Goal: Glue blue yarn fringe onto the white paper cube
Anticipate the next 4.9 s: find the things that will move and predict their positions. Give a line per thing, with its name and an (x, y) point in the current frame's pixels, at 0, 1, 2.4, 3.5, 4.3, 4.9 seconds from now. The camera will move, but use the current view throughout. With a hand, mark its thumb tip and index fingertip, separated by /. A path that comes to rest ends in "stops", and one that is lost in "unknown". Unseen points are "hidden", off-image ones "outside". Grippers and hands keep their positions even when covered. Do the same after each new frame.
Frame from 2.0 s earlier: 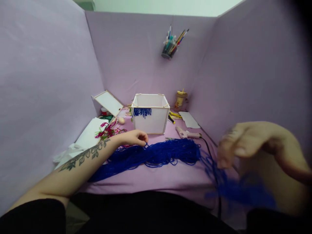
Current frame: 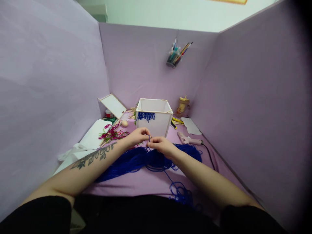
small bunch of blue yarn loops: (181, 194) (181, 194) (151, 116) (137, 103) (138, 101) (137, 99)
left hand: (151, 139)/(149, 137) (169, 134)/(170, 133) (148, 101)/(147, 104) (131, 88)/(136, 99) (129, 86)/(135, 97) (132, 83)/(135, 93)

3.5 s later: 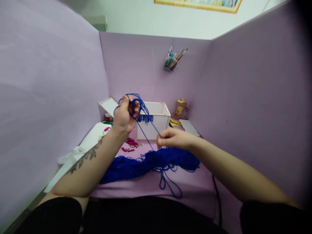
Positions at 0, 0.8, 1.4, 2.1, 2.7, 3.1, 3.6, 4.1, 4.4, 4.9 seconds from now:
small bunch of blue yarn loops: (134, 106) (135, 105) (134, 103) (128, 101) (159, 126) (111, 98) (108, 83) (149, 135) (188, 90) (193, 176)
left hand: (129, 93)/(134, 103) (127, 90)/(133, 100) (131, 87)/(133, 97) (125, 87)/(129, 95) (159, 117)/(159, 123) (110, 83)/(112, 91) (94, 65)/(99, 72) (154, 135)/(148, 139) (183, 85)/(183, 94) (185, 180)/(184, 182)
right hand: (157, 144)/(158, 148) (150, 133)/(153, 137) (151, 131)/(150, 131) (153, 125)/(152, 128) (159, 76)/(153, 87) (154, 142)/(150, 139) (154, 152)/(151, 148) (176, 144)/(173, 145) (157, 148)/(149, 150) (188, 150)/(183, 148)

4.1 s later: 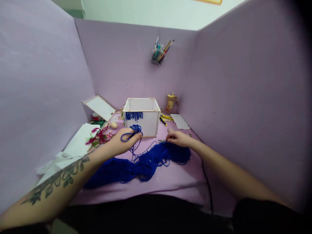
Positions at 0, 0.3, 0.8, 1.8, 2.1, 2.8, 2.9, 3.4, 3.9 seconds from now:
large blue yarn skein: (145, 166) (142, 166) (147, 158) (169, 162) (143, 152) (159, 149) (156, 148) (158, 156) hidden
small bunch of blue yarn loops: (134, 135) (160, 83) (183, 171) (159, 154) (208, 199) (188, 158) (193, 157) (209, 136) (238, 99)
left hand: (142, 133)/(137, 138) (168, 78)/(167, 87) (177, 176)/(176, 177) (162, 154)/(175, 150) (212, 182)/(221, 178) (168, 137)/(171, 132) (166, 117)/(165, 112) (169, 148)/(168, 139) unknown
right hand: (167, 140)/(165, 141) (148, 146)/(140, 148) (180, 144)/(175, 143) (190, 152)/(189, 137) (203, 183)/(192, 149) (186, 160)/(186, 159) (192, 159)/(192, 161) (204, 133)/(200, 132) (231, 88)/(235, 85)

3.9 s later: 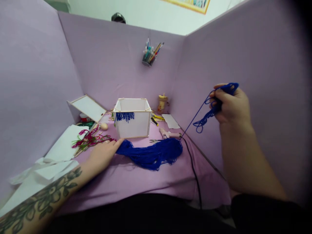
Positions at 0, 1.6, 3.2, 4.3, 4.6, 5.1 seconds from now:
small bunch of blue yarn loops: (218, 101) (134, 53) hidden (105, 120) (98, 116) (87, 115)
black thread snips: (155, 140) (155, 140) (155, 140) (152, 141) (153, 141) (162, 129)
right hand: (212, 91)/(216, 88) (130, 33)/(131, 38) unknown

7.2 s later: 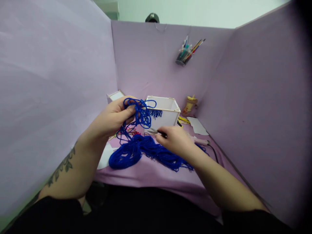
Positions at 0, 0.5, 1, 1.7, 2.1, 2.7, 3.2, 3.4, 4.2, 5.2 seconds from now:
large blue yarn skein: (152, 149) (152, 149) (155, 148) (158, 150) (158, 150) (156, 150) (160, 151) (158, 150) (153, 146) (160, 151)
small bunch of blue yarn loops: (138, 114) (125, 129) (123, 134) stops
black thread snips: (158, 133) (167, 144) (160, 153) (168, 155) (172, 151) (169, 156) (169, 158) (170, 156) (166, 142) (142, 146)
left hand: (138, 108)/(137, 109) (124, 127)/(124, 127) (143, 151)/(143, 149) (147, 166)/(145, 167) (138, 165)/(138, 145) (122, 157)/(125, 145) (154, 153)/(154, 156) (136, 147)/(136, 147) (124, 143)/(125, 138) (134, 148)/(135, 151)
right hand: (157, 135)/(158, 139) (166, 147)/(165, 147) (162, 157)/(160, 155) (167, 159)/(167, 158) (171, 153)/(166, 151) (166, 155)/(163, 157) (166, 158)/(164, 161) (166, 155)/(164, 158) (164, 145)/(164, 147) (137, 150)/(136, 145)

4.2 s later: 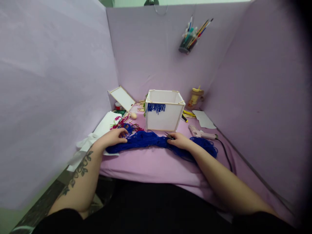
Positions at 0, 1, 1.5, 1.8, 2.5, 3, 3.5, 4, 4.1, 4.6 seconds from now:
large blue yarn skein: (156, 141) (164, 146) (149, 145) (149, 146) (140, 146) (141, 149) (139, 149) (140, 144) (141, 144) (144, 144)
black thread snips: (170, 136) (145, 141) (153, 135) (154, 135) (150, 137) (142, 133) (139, 128) (129, 113) (131, 111) (153, 119)
left hand: (127, 139)/(128, 134) (137, 144)/(138, 147) (122, 143)/(124, 142) (134, 149)/(133, 147) (132, 142)/(135, 143) (129, 132)/(131, 132) (120, 148)/(121, 141) (121, 140)/(120, 138) (119, 138)/(118, 137) (114, 125)/(116, 123)
right hand: (168, 140)/(168, 142) (140, 146)/(139, 141) (146, 136)/(147, 140) (147, 138)/(148, 140) (144, 140)/(143, 139) (133, 138)/(130, 135) (128, 132)/(128, 132) (115, 119)/(116, 119) (117, 117)/(118, 118) (141, 123)/(142, 123)

